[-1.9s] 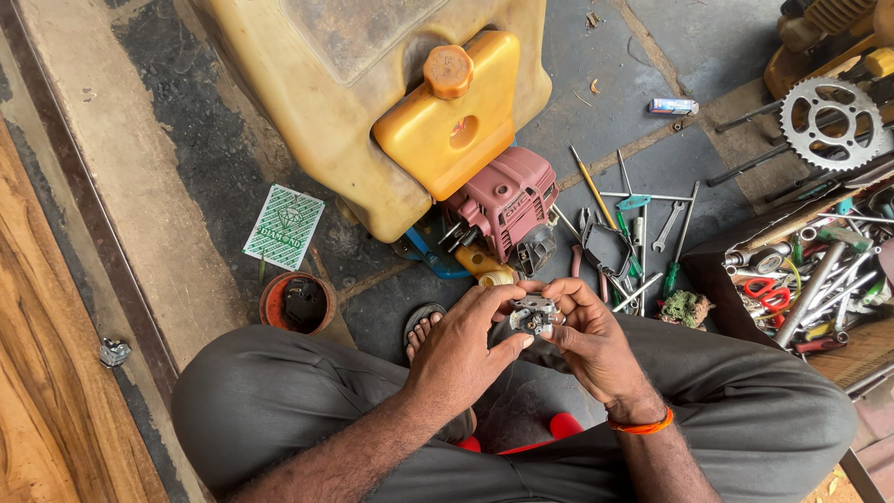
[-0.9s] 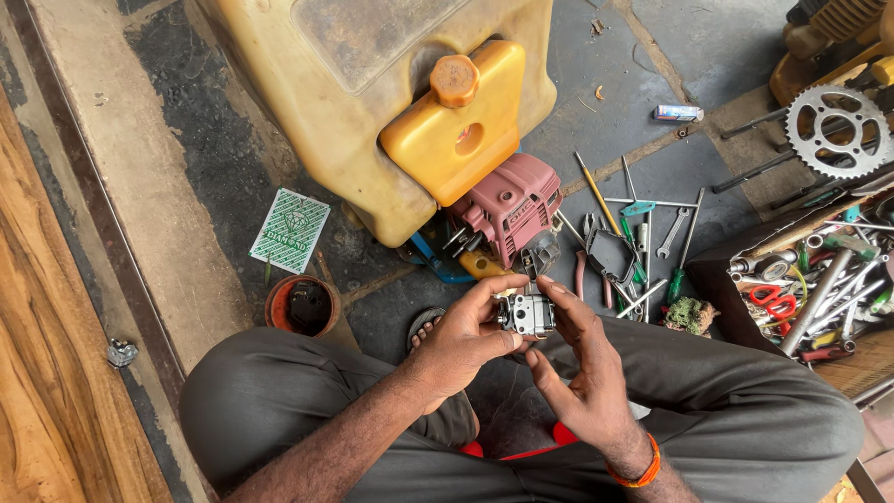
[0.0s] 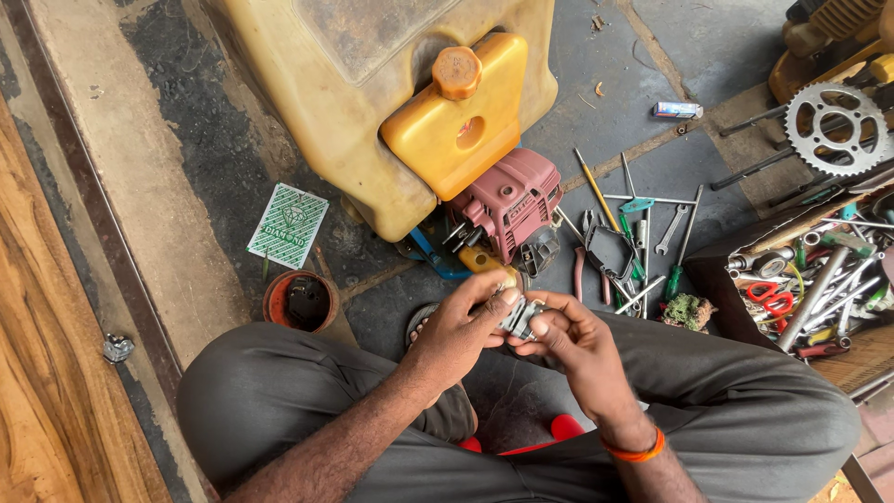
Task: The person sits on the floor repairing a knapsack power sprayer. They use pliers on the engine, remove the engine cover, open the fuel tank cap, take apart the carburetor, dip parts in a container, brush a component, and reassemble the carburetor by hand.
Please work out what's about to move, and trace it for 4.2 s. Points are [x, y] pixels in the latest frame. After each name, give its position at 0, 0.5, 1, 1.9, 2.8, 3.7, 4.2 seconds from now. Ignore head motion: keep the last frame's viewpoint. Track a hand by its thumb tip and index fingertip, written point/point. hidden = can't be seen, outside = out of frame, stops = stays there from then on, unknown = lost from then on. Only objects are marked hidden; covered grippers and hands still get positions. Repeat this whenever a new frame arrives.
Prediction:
small metal carburetor: [520, 317] [514, 309] [509, 335] [516, 293] [480, 304] [460, 310] [469, 306]
left hand: [508, 295]/[506, 276] [503, 307]/[501, 280] [519, 317]/[519, 318] [522, 296]/[519, 282] [495, 298]/[491, 284] [475, 295]/[470, 284] [487, 293]/[482, 285]
right hand: [539, 323]/[526, 296] [540, 324]/[529, 303] [536, 336]/[523, 314] [562, 296]/[551, 286] [637, 342]/[648, 283] [655, 243]/[658, 241] [631, 270]/[635, 254]

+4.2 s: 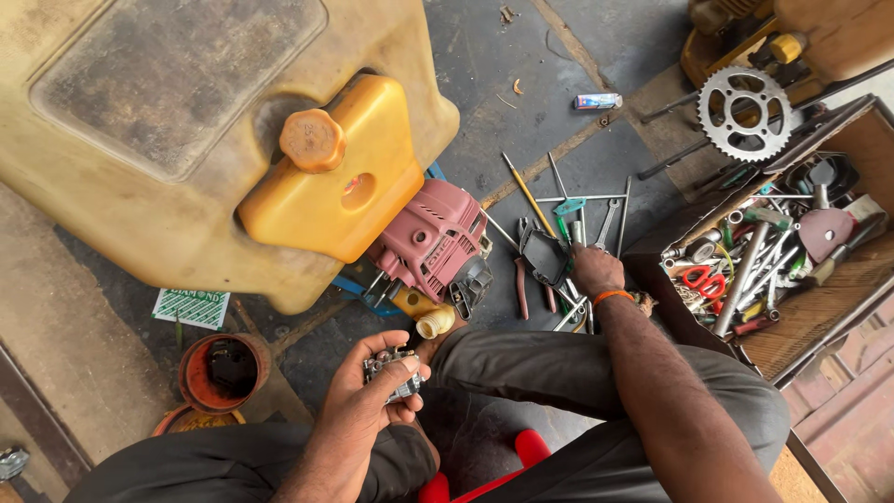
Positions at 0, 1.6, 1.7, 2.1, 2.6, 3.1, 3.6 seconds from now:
small metal carburetor: [393, 374] [402, 356] [403, 361] [391, 409] [397, 403] [394, 402] [379, 402]
screwdriver with yellow shaft and green handle: [539, 214] hidden hidden [588, 372] [619, 367] [618, 362] [589, 234]
left hand: [408, 360]/[407, 342] [402, 367]/[412, 309] [409, 376]/[414, 321] [404, 408]/[408, 350] [409, 407]/[414, 349] [408, 403]/[414, 365] [395, 391]/[398, 365]

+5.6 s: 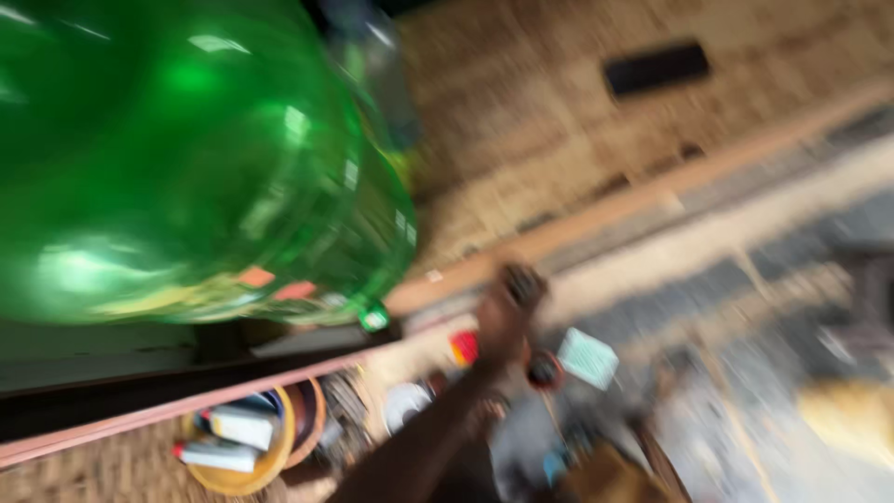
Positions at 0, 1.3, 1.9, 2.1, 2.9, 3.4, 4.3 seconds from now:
small metal carburetor: [522, 286] [474, 219] [475, 220] [475, 227] [475, 219] [474, 219] [468, 225]
small green plastic tub of parts: hidden [230, 139] [432, 19] [533, 53] [554, 82] stops
small yellowish primer bulb: hidden hidden hidden hidden hidden [560, 46] [604, 11]
left hand: [546, 290]/[524, 279] [481, 203]/[455, 210] [485, 203]/[457, 212] [486, 209]/[458, 215] [485, 203]/[458, 210] [484, 203]/[457, 210] [480, 208]/[451, 213]
right hand: [696, 454]/[711, 445] [234, 111]/[242, 113] outside [540, 22]/[527, 23] [571, 96]/[556, 105] [571, 41]/[559, 44] outside/[589, 16]

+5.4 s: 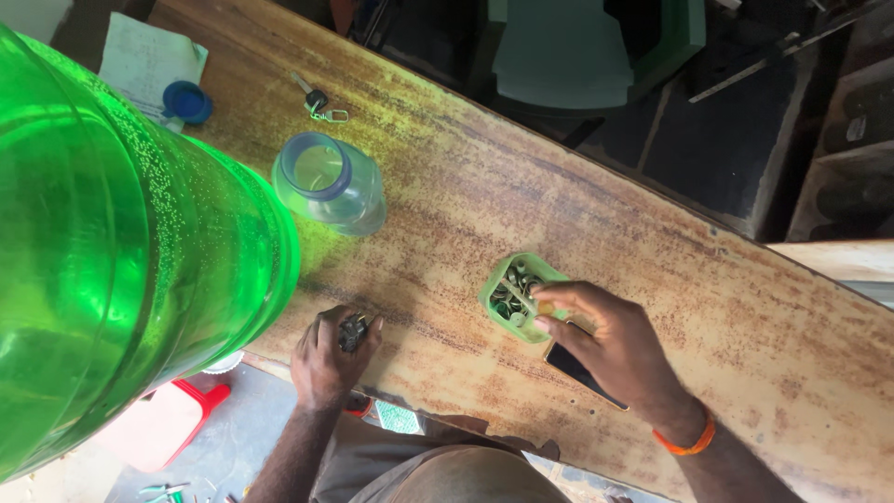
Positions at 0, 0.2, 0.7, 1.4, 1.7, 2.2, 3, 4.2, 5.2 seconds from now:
small metal carburetor: [352, 333] [353, 334] [350, 338] [345, 341] [347, 340] [356, 329] [369, 326] hidden hidden
small green plastic tub of parts: [525, 296] [525, 296] [525, 296] [525, 296] [527, 304] [498, 168] hidden hidden hidden
small yellowish primer bulb: [545, 306] [580, 284] [622, 285] [602, 314] hidden hidden hidden hidden hidden
left hand: [378, 322]/[346, 311] [378, 324]/[346, 312] [376, 329]/[343, 317] [372, 332]/[341, 316] [373, 331]/[342, 317] [377, 322]/[348, 307] [379, 319]/[358, 300] [379, 361]/[358, 330] [309, 408]/[312, 396]
right hand: [538, 327]/[537, 297] [578, 303]/[569, 280] [637, 289]/[610, 280] [607, 326]/[597, 299] [530, 361]/[576, 276] [480, 216]/[522, 144] [462, 70]/[465, 76] outside unknown

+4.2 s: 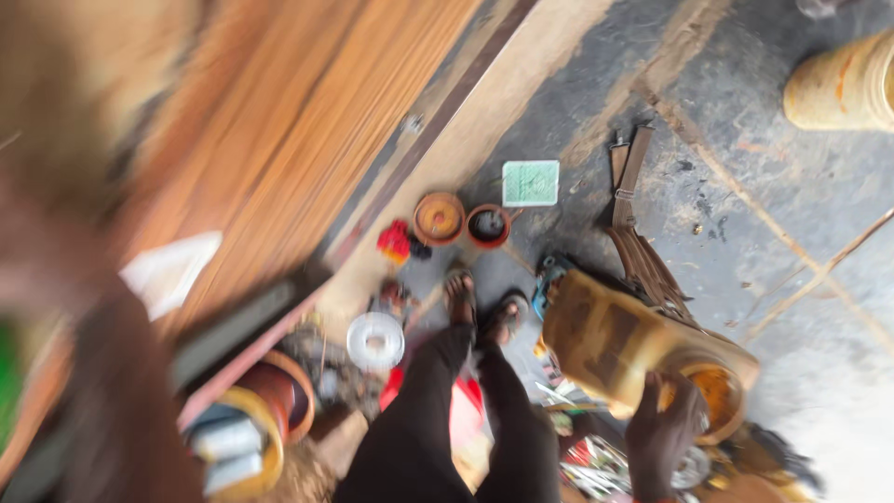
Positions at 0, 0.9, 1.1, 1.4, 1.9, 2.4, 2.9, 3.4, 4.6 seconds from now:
small metal carburetor: hidden hidden hidden [490, 372] [511, 362] [529, 366] [528, 356] [537, 363] [541, 365]
small yellowish primer bulb: hidden hidden [569, 387] [530, 401] [603, 380] [660, 288] [595, 337] [546, 374] hidden
yellow knapsack power sprayer with pink engine: [636, 349] [636, 349] [636, 349] [636, 349] [643, 374] [670, 336] [655, 358] stops
left hand: [68, 138]/[26, 166] [403, 275]/[398, 268] [429, 296]/[430, 286] [489, 365]/[494, 356] [511, 357]/[520, 352] [532, 369]/[545, 356] [533, 366]/[548, 347] [543, 379]/[557, 359] [547, 377]/[551, 361]

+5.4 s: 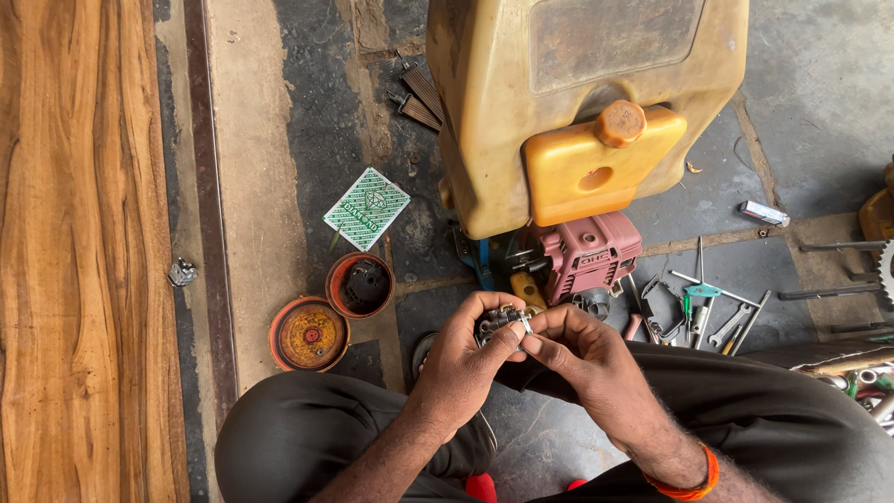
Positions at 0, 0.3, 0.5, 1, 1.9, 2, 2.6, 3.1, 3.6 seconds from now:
small metal carburetor: [503, 326] [497, 332] [497, 335] [499, 335] [512, 340] [511, 340] [511, 344] [509, 343] [508, 357]
small yellowish primer bulb: hidden [580, 326] [580, 314] [547, 327] [537, 337] [536, 336] [535, 339] [533, 339] [533, 347]
left hand: [520, 324]/[519, 310] [507, 325]/[515, 311] [505, 323]/[512, 311] [506, 324]/[515, 315] [517, 329]/[524, 320] [518, 330]/[525, 322] [522, 332]/[528, 323] [520, 330]/[526, 324] [512, 333]/[531, 335]
right hand: [534, 347]/[525, 335] [583, 295]/[552, 302] [592, 308]/[569, 294] [563, 340]/[548, 313] [550, 353]/[539, 328] [549, 354]/[538, 330] [553, 361]/[543, 332] [546, 354]/[538, 329] [554, 369]/[540, 343]

